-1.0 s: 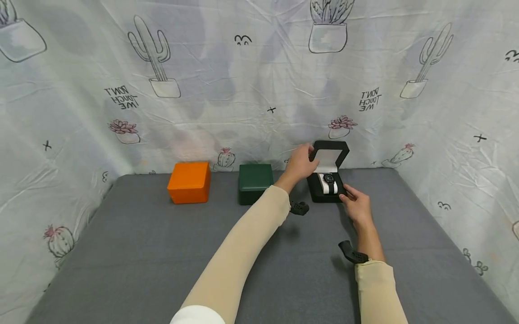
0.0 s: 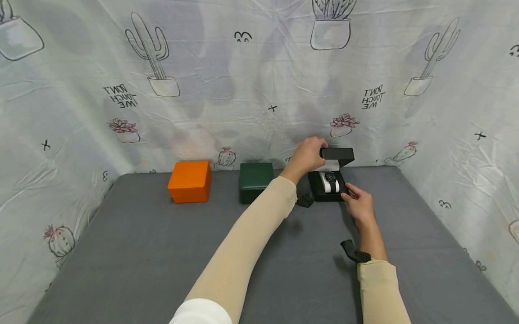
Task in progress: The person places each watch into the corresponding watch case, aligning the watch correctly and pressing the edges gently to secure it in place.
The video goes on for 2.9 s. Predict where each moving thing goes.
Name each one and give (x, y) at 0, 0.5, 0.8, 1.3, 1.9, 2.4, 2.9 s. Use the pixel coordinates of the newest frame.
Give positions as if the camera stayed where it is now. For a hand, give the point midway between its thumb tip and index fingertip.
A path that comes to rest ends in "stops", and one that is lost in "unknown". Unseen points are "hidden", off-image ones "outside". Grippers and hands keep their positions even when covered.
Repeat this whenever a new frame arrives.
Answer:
left hand: (325, 154) (328, 169) (327, 177) (327, 179) (329, 183) stops

